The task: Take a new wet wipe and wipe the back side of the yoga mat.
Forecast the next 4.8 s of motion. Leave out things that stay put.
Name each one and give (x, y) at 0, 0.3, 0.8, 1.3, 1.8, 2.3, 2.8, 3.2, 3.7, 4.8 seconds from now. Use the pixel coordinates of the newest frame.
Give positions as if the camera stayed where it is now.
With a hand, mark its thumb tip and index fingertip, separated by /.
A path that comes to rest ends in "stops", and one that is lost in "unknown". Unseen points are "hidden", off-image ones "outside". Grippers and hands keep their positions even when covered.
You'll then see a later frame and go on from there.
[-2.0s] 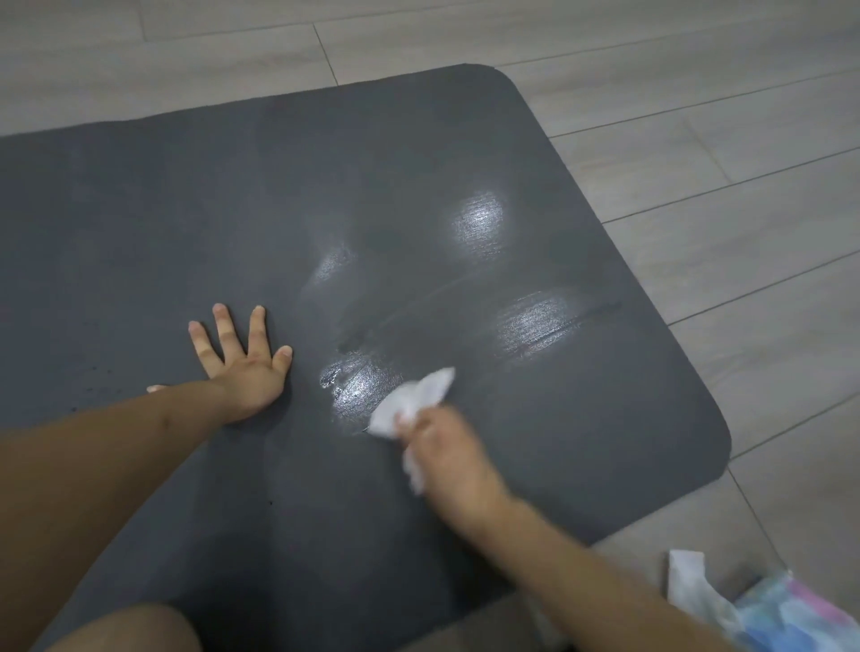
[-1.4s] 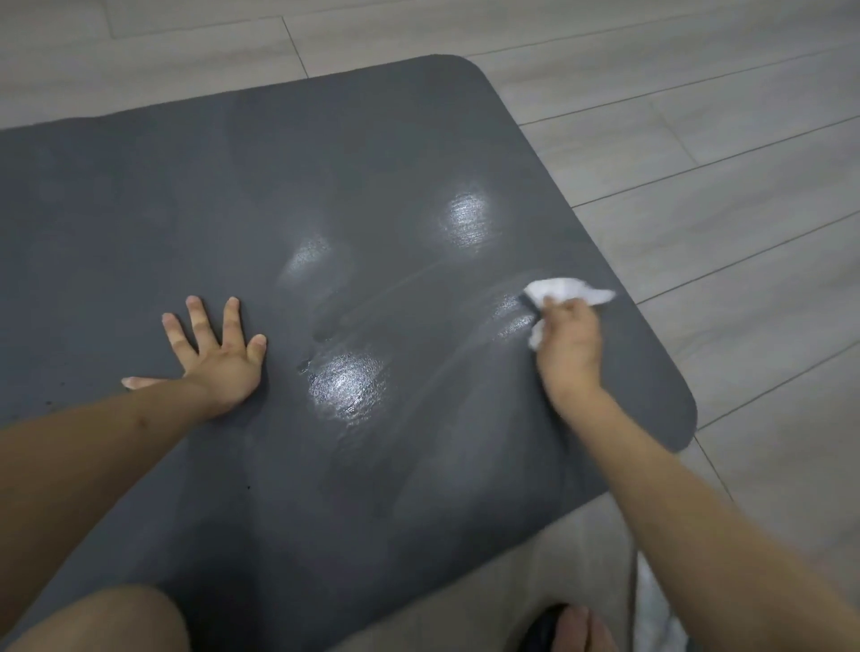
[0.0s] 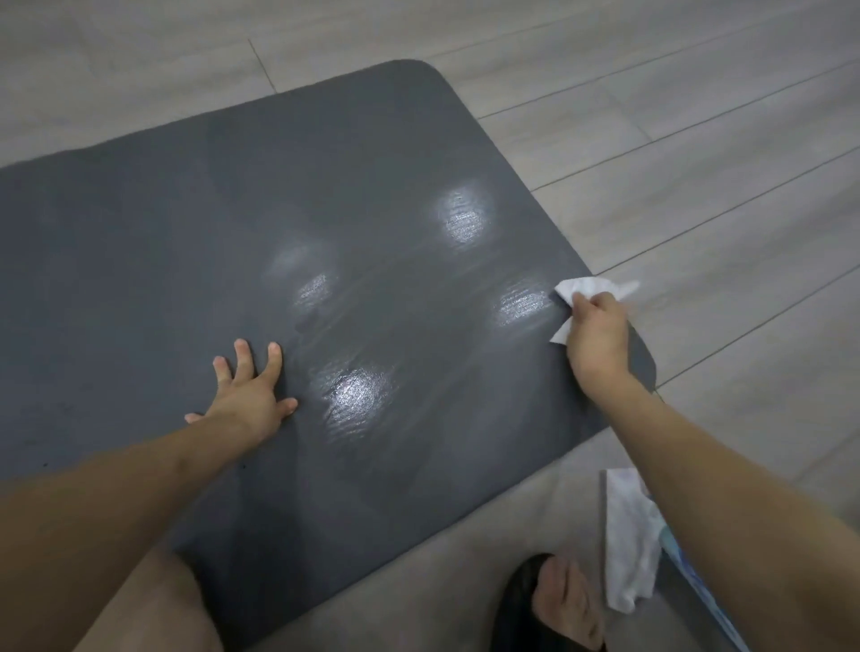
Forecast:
white wet wipe: (586, 293) (362, 504) (549, 307) (619, 294) (368, 522) (544, 378) (635, 346) (438, 452) (651, 362) (343, 396)
left hand: (293, 402)/(277, 348) (292, 400)/(276, 347) (293, 398)/(280, 346) (292, 400)/(278, 349) (292, 400)/(278, 349) (294, 399)/(280, 349) (294, 398)/(281, 350) (295, 398)/(281, 349) (296, 397)/(282, 349) (254, 405)/(268, 356)
right hand: (571, 305)/(576, 322) (378, 527)/(374, 520) (538, 323)/(532, 327) (607, 301)/(610, 318) (387, 548)/(387, 543) (525, 393)/(529, 413) (624, 357)/(628, 370) (425, 472)/(433, 476) (650, 371)/(653, 390) (387, 398)/(353, 393)

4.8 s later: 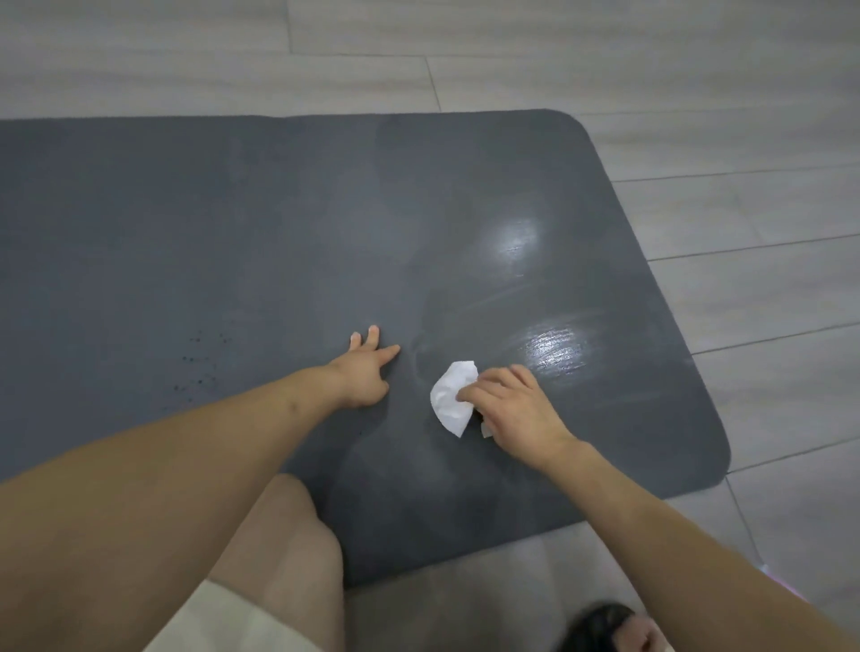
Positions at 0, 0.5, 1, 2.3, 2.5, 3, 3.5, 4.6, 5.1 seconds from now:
white wet wipe: (456, 397) (456, 380) (473, 441) (401, 221) (390, 149) (395, 193) (412, 123) (490, 143) (491, 243)
left hand: (378, 382)/(392, 342) (379, 387)/(394, 342) (385, 389)/(397, 345) (345, 198)/(344, 182) (346, 199)/(344, 182) (345, 196)/(344, 181) (343, 195)/(343, 182) (359, 197)/(355, 180) (359, 196)/(355, 180)
right hand: (494, 410)/(468, 397) (466, 404)/(469, 372) (485, 462)/(468, 448) (422, 215)/(409, 212) (407, 148)/(396, 148) (401, 189)/(407, 203) (427, 120)/(426, 126) (500, 131)/(491, 131) (505, 240)/(490, 248)

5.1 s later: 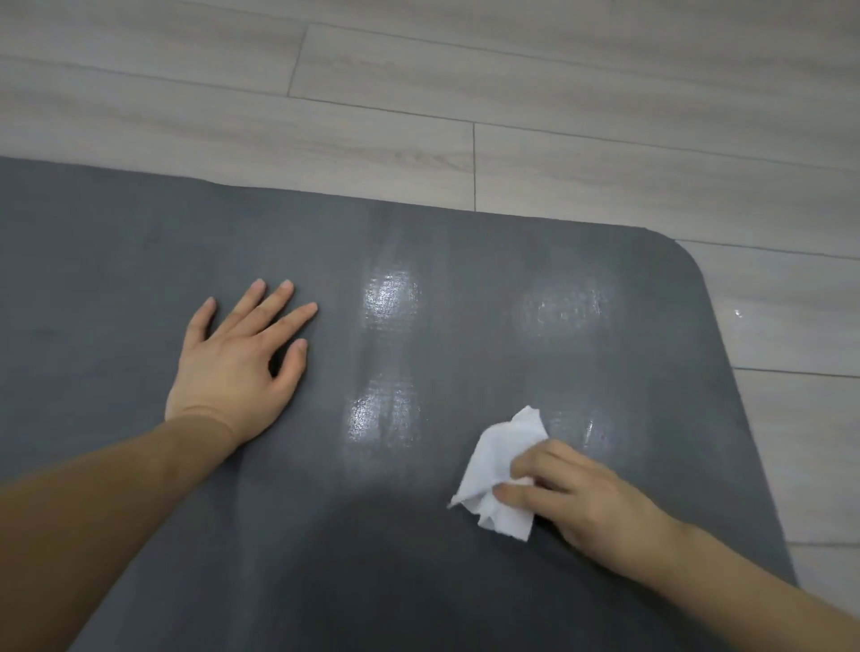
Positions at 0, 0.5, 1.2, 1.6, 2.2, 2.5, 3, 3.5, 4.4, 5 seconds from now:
white wet wipe: (500, 470) (370, 341) (400, 340) (388, 378) (369, 511) outside (516, 415) (542, 507) (665, 489) (692, 406)
left hand: (295, 341)/(305, 305) (267, 337)/(283, 310) (224, 528)/(233, 471) (220, 522)/(233, 471) (204, 597)/(221, 527) (209, 640)/(213, 562) (221, 635)/(235, 568) (329, 632)/(331, 570) (520, 651)/(514, 579) outside/(510, 593)
right hand: (526, 476)/(497, 477) (380, 351)/(377, 359) (432, 332)/(417, 309) (398, 398)/(378, 379) (352, 532)/(381, 530) outside (516, 440)/(518, 419) (538, 550)/(551, 514) (684, 512)/(663, 499) (713, 423)/(694, 413)

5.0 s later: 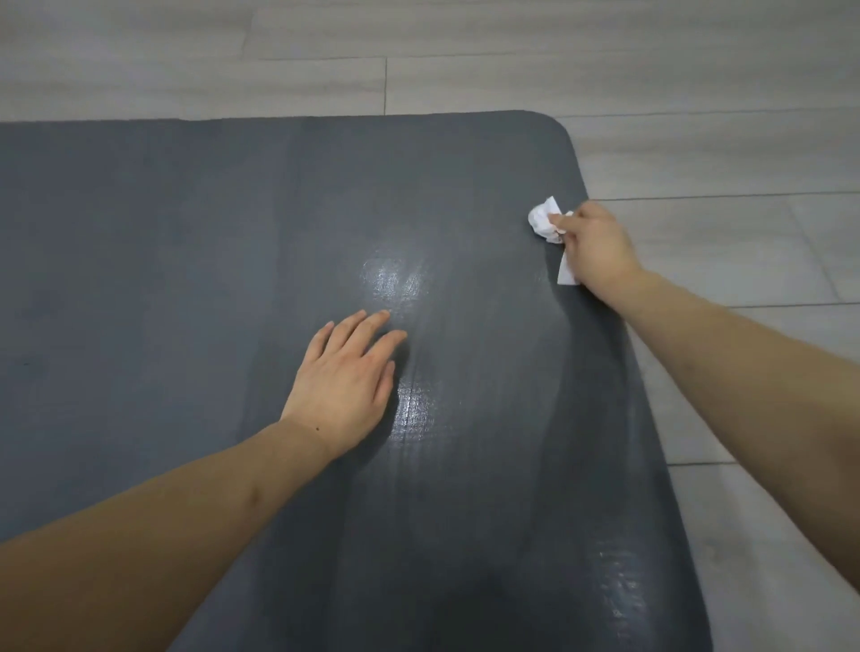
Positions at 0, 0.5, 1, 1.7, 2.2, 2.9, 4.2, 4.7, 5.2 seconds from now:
white wet wipe: (550, 224) (570, 346) (421, 541) (282, 415) (277, 276) (284, 337) (262, 608) (328, 633) (440, 345)
left hand: (382, 361)/(392, 339) (341, 397)/(354, 368) (242, 432)/(257, 401) (187, 424)/(204, 377) (191, 424)/(204, 373) (152, 487)/(170, 439) (169, 487)/(187, 448) (215, 456)/(227, 420) (258, 470)/(274, 437)
right hand: (564, 232)/(556, 233) (578, 362)/(562, 352) (450, 559)/(416, 533) (301, 424)/(280, 413) (287, 291)/(283, 285) (301, 346)/(294, 337) (249, 648)/(282, 611) outside/(323, 634) (448, 358)/(451, 354)

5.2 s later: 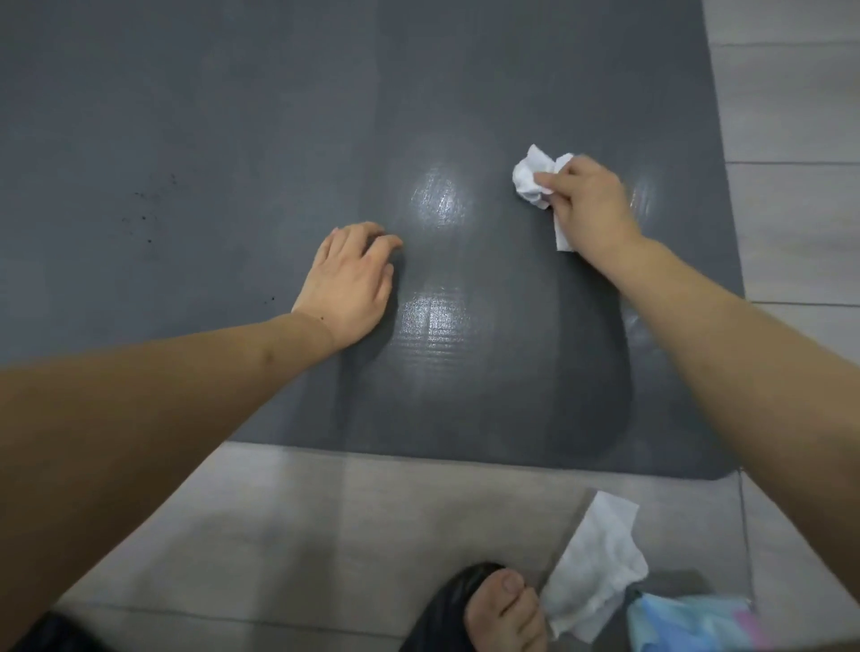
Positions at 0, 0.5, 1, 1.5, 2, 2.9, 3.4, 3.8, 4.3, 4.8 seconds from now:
white wet wipe: (540, 180) (529, 323) (587, 409) (634, 168) (656, 329) (632, 368) (370, 380) (335, 252) (256, 109) (297, 31)
left hand: (383, 268)/(390, 249) (428, 270)/(439, 253) (473, 258)/(482, 243) (510, 256)/(521, 239) (519, 266)/(532, 249) (433, 313)/(448, 296) (285, 327)/(301, 309) (201, 280)/(214, 261) (78, 127)/(102, 109) (158, 72)/(179, 63)
right hand: (549, 190)/(547, 193) (533, 344)/(518, 332) (605, 420)/(581, 412) (644, 179)/(629, 175) (658, 337)/(630, 333) (638, 387)/(625, 367) (384, 399)/(362, 375) (350, 264)/(330, 250) (269, 111)/(252, 99) (309, 30)/(301, 19)

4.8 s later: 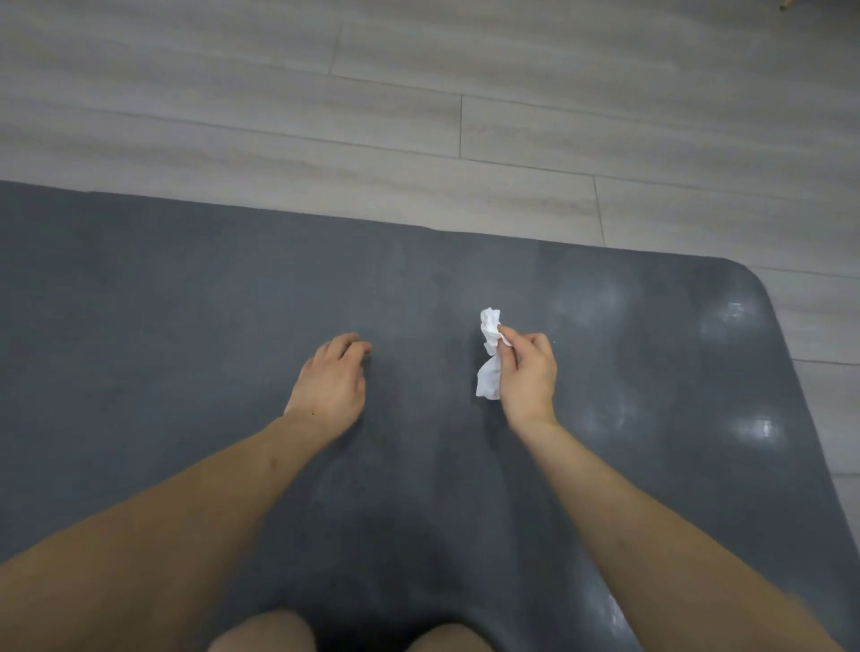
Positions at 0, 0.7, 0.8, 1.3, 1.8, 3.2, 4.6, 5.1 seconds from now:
white wet wipe: (490, 344) (478, 276) (478, 277) (478, 273) (477, 271) (556, 259) (466, 245) (544, 268)
left hand: (351, 372)/(362, 352) (337, 283)/(343, 262) (338, 283)/(342, 264) (338, 283)/(341, 262) (337, 280)/(342, 258) (326, 275)/(331, 254) (320, 273)/(323, 251) (309, 281)/(308, 254)
right hand: (505, 348)/(494, 334) (485, 287)/(483, 267) (486, 290)/(483, 267) (487, 284)/(486, 264) (487, 276)/(483, 260) (558, 263)/(563, 262) (458, 276)/(460, 243) (532, 289)/(535, 275)

